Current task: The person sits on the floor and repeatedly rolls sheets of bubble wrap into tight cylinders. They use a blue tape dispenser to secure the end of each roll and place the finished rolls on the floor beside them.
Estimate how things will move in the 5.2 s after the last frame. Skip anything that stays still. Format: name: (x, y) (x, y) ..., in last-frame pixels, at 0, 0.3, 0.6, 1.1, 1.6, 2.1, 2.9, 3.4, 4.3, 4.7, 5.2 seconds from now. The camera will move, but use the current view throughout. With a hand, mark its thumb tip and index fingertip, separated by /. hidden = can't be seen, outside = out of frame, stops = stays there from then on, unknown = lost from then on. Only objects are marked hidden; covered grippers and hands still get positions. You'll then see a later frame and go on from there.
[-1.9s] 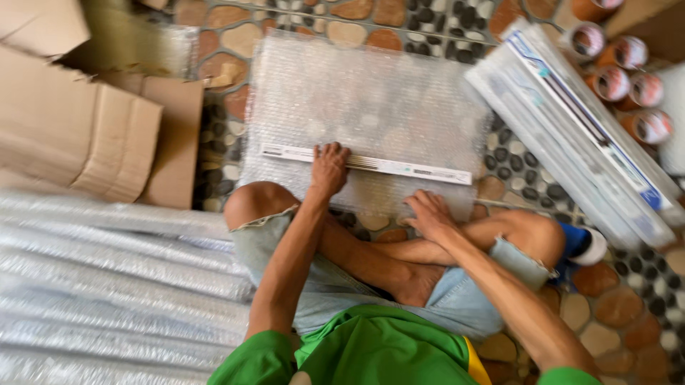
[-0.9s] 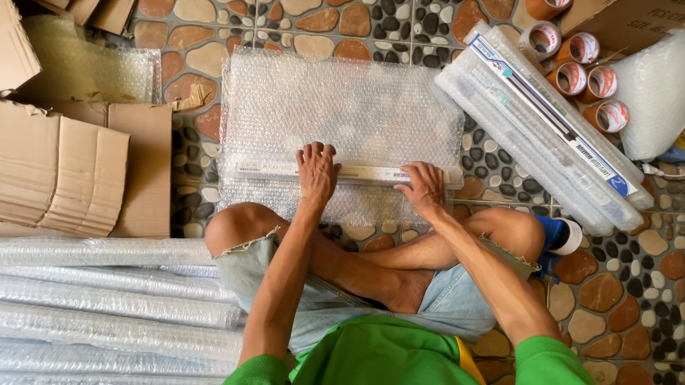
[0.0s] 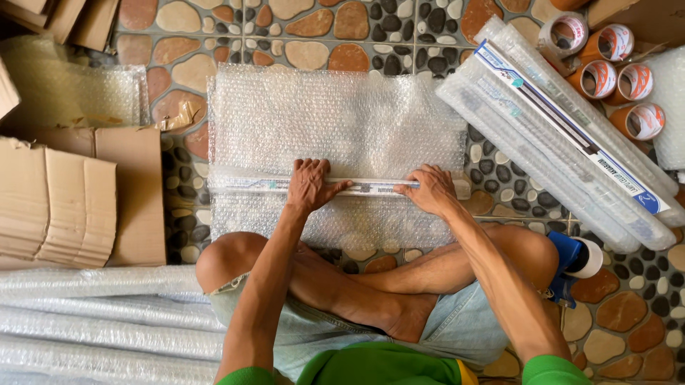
long narrow white and blue product box: (342, 187) (342, 177) (346, 145) (345, 93) (295, 138) (386, 274) (402, 304) (412, 316) (403, 286) (412, 286) (449, 269)
bubble wrap sheet: (340, 134) (340, 135) (343, 122) (345, 91) (295, 138) (386, 274) (402, 304) (412, 316) (403, 286) (410, 283) (449, 269)
left hand: (351, 187)/(326, 176) (348, 161)/(325, 159) (361, 155)/(347, 132) (357, 111)/(356, 79) (312, 152)/(327, 145) (372, 325)/(371, 297) (410, 333)/(401, 292) (416, 368)/(422, 339) (424, 319)/(413, 289) (429, 311)/(415, 277) (417, 345)/(400, 308)
right hand: (394, 187)/(408, 183) (360, 208)/(376, 172) (367, 135)/(382, 111) (377, 112)/(387, 77) (381, 212)/(381, 166) (577, 291)/(601, 288) (560, 306)/(565, 308) (459, 272)/(479, 267) (550, 301)/(557, 308) (437, 284)/(446, 285) (459, 248)/(470, 239)

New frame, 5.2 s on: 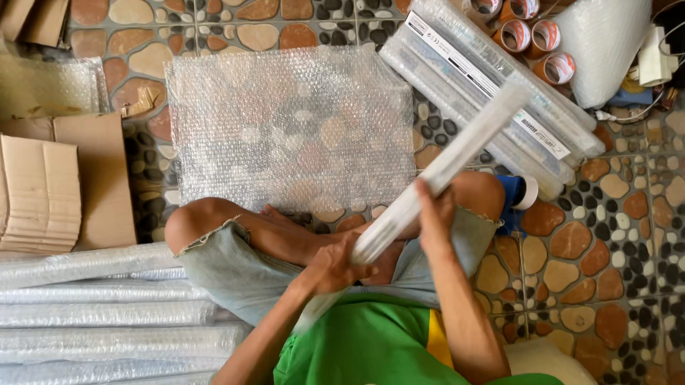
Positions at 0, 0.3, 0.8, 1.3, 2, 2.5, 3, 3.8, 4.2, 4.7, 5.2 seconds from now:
long narrow white and blue product box: (407, 209) (388, 214) (385, 212) (390, 211) (388, 214) (500, 108) (518, 87) (510, 97) stops
bubble wrap sheet: (407, 209) (388, 214) (385, 212) (390, 211) (388, 214) (500, 108) (518, 87) (510, 97) stops
long narrow white and blue product box: (487, 86) (487, 86) (487, 86) (487, 86) (487, 86) (487, 86) (487, 86) (483, 91) (422, 118) (326, 168) (319, 168)
bubble wrap sheet: (291, 128) (291, 128) (291, 128) (291, 128) (291, 128) (291, 128) (291, 128) (294, 130) (298, 128) (307, 126) (309, 126)
left hand: (381, 269)/(366, 246) (371, 258)/(356, 236) (357, 252)/(357, 238) (363, 263)/(365, 250) (371, 266)/(365, 233) (405, 239)/(392, 195) (330, 223)/(324, 182) (326, 212)/(322, 177) (337, 210)/(332, 176) (321, 200)/(323, 189) (314, 196)/(316, 193)
right hand: (412, 186)/(423, 182) (521, 222)/(535, 222) (520, 228)/(523, 231) (489, 227)/(494, 229) (394, 250)/(401, 242) (479, 148)/(510, 120) (505, 105)/(531, 83) (493, 126)/(510, 110) (438, 140)/(450, 118) (347, 175)/(344, 157) (339, 177)/(340, 159)

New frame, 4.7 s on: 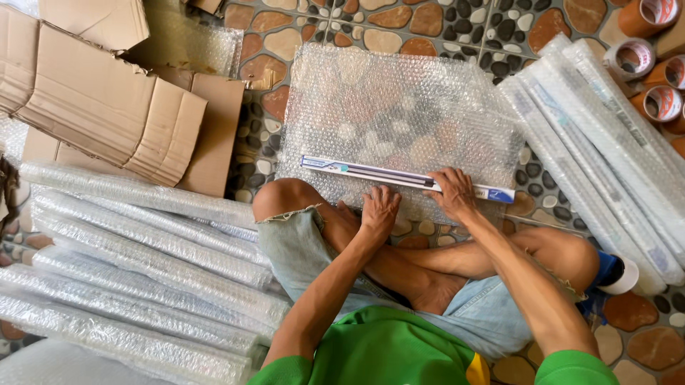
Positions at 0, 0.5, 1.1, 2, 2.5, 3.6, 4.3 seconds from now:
long narrow white and blue product box: (407, 179) (399, 177) (399, 178) (386, 176) (383, 170) (389, 111) (419, 229)
bubble wrap sheet: (398, 134) (401, 134) (397, 126) (392, 131) (390, 129) (387, 115) (417, 229)
left hand: (390, 207)/(395, 198) (384, 202)/(386, 199) (388, 173)/(385, 174) (393, 168)/(376, 172) (396, 153)/(377, 154) (379, 107)/(390, 91) (408, 255)/(412, 227)
right hand: (425, 192)/(428, 174) (417, 191)/(423, 174) (465, 199)/(472, 192) (447, 194)/(457, 181) (444, 178)/(444, 163) (399, 126)/(418, 123) (655, 278)/(669, 271)

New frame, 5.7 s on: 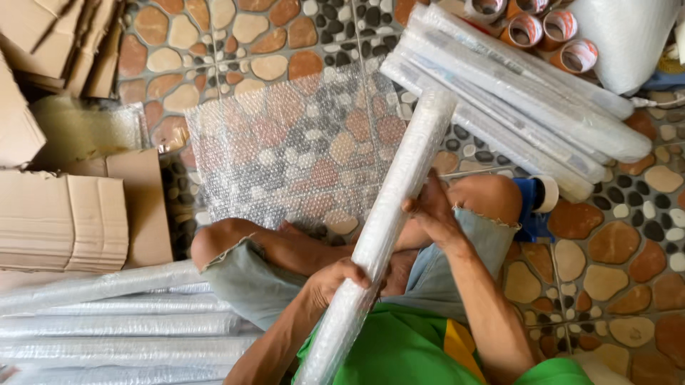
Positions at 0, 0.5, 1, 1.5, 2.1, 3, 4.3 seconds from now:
long narrow white and blue product box: (377, 241) (434, 231) (415, 237) (418, 234) (416, 238) (417, 234) (493, 66)
bubble wrap sheet: (377, 241) (434, 231) (415, 237) (418, 234) (416, 238) (417, 234) (493, 66)
left hand: (374, 288)/(387, 278) (402, 279)/(390, 252) (407, 262)/(390, 232) (410, 267)/(394, 233) (391, 265)/(406, 249) (375, 284)/(369, 253) (378, 209)/(363, 171)
right hand: (398, 203)/(409, 172) (485, 194)/(498, 188) (542, 232)/(544, 235) (534, 243)/(540, 246) (450, 255)/(468, 245) (535, 253)/(542, 258) (485, 138)/(530, 86)

